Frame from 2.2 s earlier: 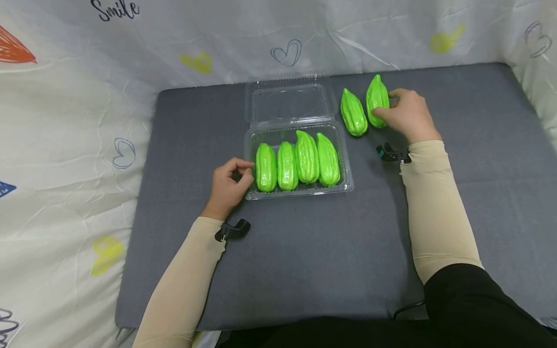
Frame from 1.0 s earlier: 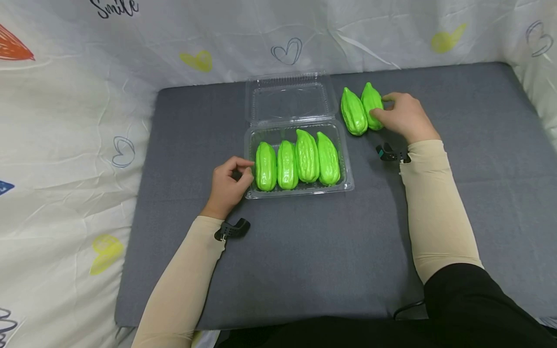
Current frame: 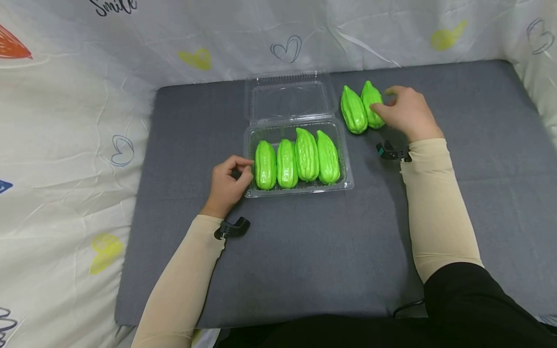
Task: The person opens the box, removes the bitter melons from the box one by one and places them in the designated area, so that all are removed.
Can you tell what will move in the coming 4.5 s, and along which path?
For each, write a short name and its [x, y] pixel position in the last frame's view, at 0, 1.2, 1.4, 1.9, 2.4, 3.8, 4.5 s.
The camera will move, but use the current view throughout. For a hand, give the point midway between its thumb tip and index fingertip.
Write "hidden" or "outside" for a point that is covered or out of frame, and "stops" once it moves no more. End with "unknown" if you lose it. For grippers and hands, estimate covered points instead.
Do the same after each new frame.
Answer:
right hand: [379, 96] [373, 93] [368, 93] [357, 98] [334, 111] [303, 141] [301, 144]

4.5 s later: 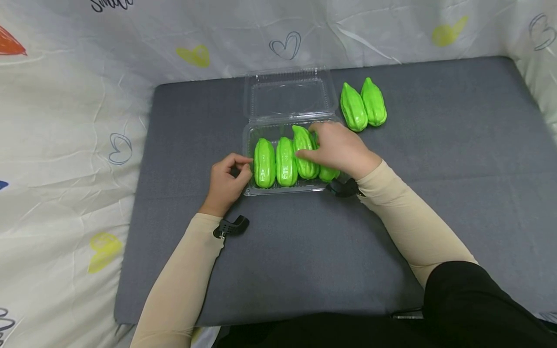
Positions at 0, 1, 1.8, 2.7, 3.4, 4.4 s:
green bitter melon: [305, 153] [302, 151] [300, 149] [303, 142] [313, 133] [336, 114]
right hand: [300, 142] [297, 143] [296, 141] [301, 131] [311, 123] [336, 103]

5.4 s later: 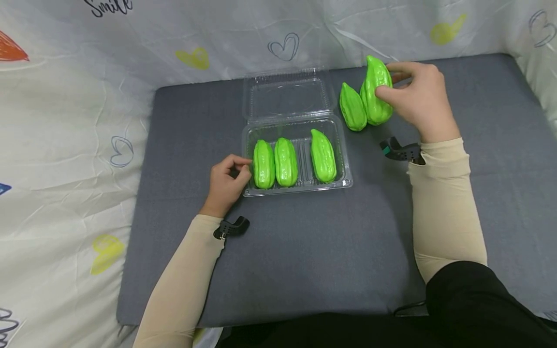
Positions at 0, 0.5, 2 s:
green bitter melon: [378, 89] [393, 84] [392, 100]
right hand: [383, 75] [404, 72] [400, 88]

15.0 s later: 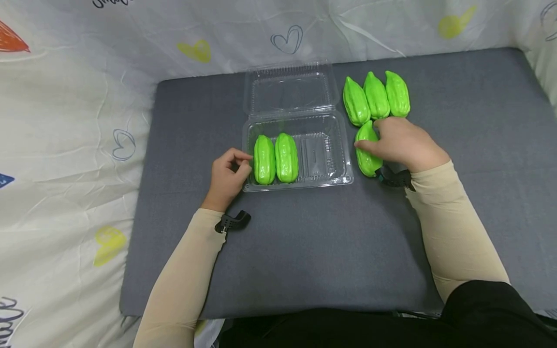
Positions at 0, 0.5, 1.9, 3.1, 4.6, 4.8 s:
right hand: [365, 144] [365, 133] [316, 139] [291, 148] [287, 166] [287, 165]

